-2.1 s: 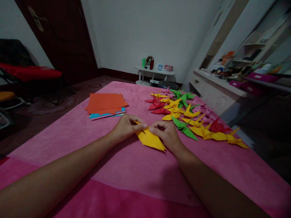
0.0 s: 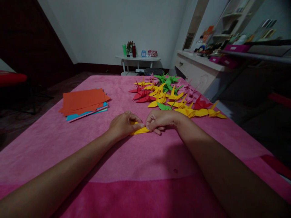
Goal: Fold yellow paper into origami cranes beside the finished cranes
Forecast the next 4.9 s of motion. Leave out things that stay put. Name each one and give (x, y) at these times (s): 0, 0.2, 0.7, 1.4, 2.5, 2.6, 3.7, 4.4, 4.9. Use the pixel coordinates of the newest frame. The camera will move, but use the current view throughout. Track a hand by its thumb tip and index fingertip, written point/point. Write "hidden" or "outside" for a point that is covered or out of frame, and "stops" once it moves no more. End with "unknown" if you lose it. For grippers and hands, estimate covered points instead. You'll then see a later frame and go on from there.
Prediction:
left hand: (144, 125)/(141, 124) (144, 125)/(140, 124) (139, 123)/(139, 126) (142, 126)/(143, 125) (140, 124)/(142, 123) (140, 124)/(142, 123) (133, 124)/(136, 126) (132, 125)/(135, 120) (133, 125)/(130, 123)
right hand: (149, 132)/(151, 132) (147, 130)/(151, 131) (149, 128)/(145, 127) (149, 125)/(144, 129) (151, 130)/(149, 132) (147, 130)/(148, 130) (145, 127)/(141, 127) (157, 135)/(155, 134) (139, 124)/(139, 125)

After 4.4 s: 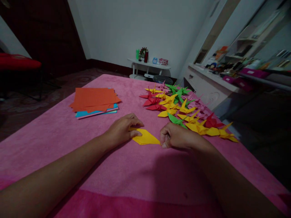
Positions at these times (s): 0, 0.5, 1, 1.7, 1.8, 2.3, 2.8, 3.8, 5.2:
partly folded yellow origami paper: (145, 137) (146, 138) (143, 125) (143, 133) (142, 134) (143, 138) (146, 142) (146, 145) (146, 139)
left hand: (141, 133)/(144, 128) (144, 133)/(140, 131) (145, 125)/(145, 118) (149, 123)/(147, 127) (149, 123)/(148, 128) (154, 125)/(149, 134) (156, 129)/(149, 139) (155, 132)/(152, 139) (150, 126)/(149, 128)
right hand: (166, 148)/(163, 147) (151, 135)/(149, 135) (145, 127)/(148, 131) (147, 126)/(149, 129) (147, 127)/(149, 126) (151, 127)/(152, 120) (154, 128)/(150, 122) (156, 124)/(152, 130) (150, 126)/(150, 129)

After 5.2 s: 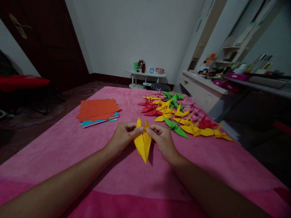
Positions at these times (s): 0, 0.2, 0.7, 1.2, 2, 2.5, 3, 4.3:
partly folded yellow origami paper: (143, 141) (143, 143) (141, 140) (143, 143) (142, 144) (143, 148) (144, 147) (146, 145)
left hand: (146, 129)/(145, 132) (147, 130)/(144, 133) (144, 126)/(145, 130) (147, 134)/(146, 129) (145, 130)/(144, 131) (145, 130)/(142, 131) (144, 128)/(142, 134) (140, 129)/(139, 130)
right hand: (146, 129)/(146, 133) (145, 130)/(147, 136) (147, 128)/(146, 132) (145, 129)/(145, 133) (143, 134)/(144, 135) (142, 132)/(143, 136) (143, 132)/(145, 135) (145, 136)/(146, 132)

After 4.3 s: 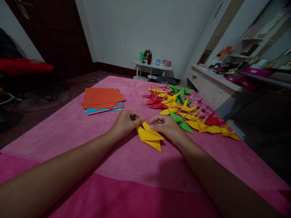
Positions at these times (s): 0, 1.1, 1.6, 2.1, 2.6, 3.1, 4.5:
partly folded yellow origami paper: (150, 136) (150, 135) (147, 137) (145, 137) (144, 138) (144, 138) (144, 135)
left hand: (145, 120)/(143, 122) (146, 134)/(146, 137) (144, 131)/(144, 133) (140, 137)/(143, 137) (137, 138)/(141, 139) (139, 137)/(135, 141) (141, 141)/(141, 140)
right hand: (150, 128)/(150, 124) (155, 131)/(151, 127) unknown

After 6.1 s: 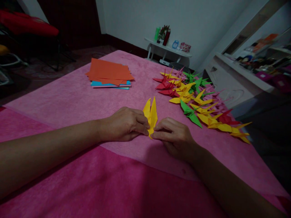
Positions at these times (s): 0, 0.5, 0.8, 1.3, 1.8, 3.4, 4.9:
partly folded yellow origami paper: (151, 118) (151, 119) (152, 119) (151, 118) (150, 119) (149, 118) (158, 99)
left hand: (143, 132)/(150, 135) (144, 135)/(151, 137) (148, 134)/(156, 128) (148, 123)/(148, 124) (149, 122)/(149, 123) (146, 104)/(147, 88) (146, 95)/(145, 99)
right hand: (160, 136)/(151, 139) (162, 140)/(155, 145) (165, 130)/(154, 119) (163, 128)/(154, 121) (157, 130)/(150, 126) (148, 112)/(149, 106) (171, 95)/(166, 96)

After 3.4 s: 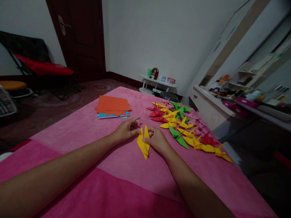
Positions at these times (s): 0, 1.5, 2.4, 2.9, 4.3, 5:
partly folded yellow origami paper: (144, 143) (149, 127) (144, 133) (144, 136) (145, 126) (141, 126)
left hand: (141, 131)/(141, 118) (140, 125)/(140, 127) (142, 128)/(141, 130) (141, 130)/(141, 128) (138, 119)/(140, 120) (141, 126)/(141, 120)
right hand: (143, 138)/(143, 132) (158, 124)/(156, 124) (151, 128)/(149, 131) (148, 130)/(147, 135) (152, 127)/(151, 130) (146, 133)/(145, 131)

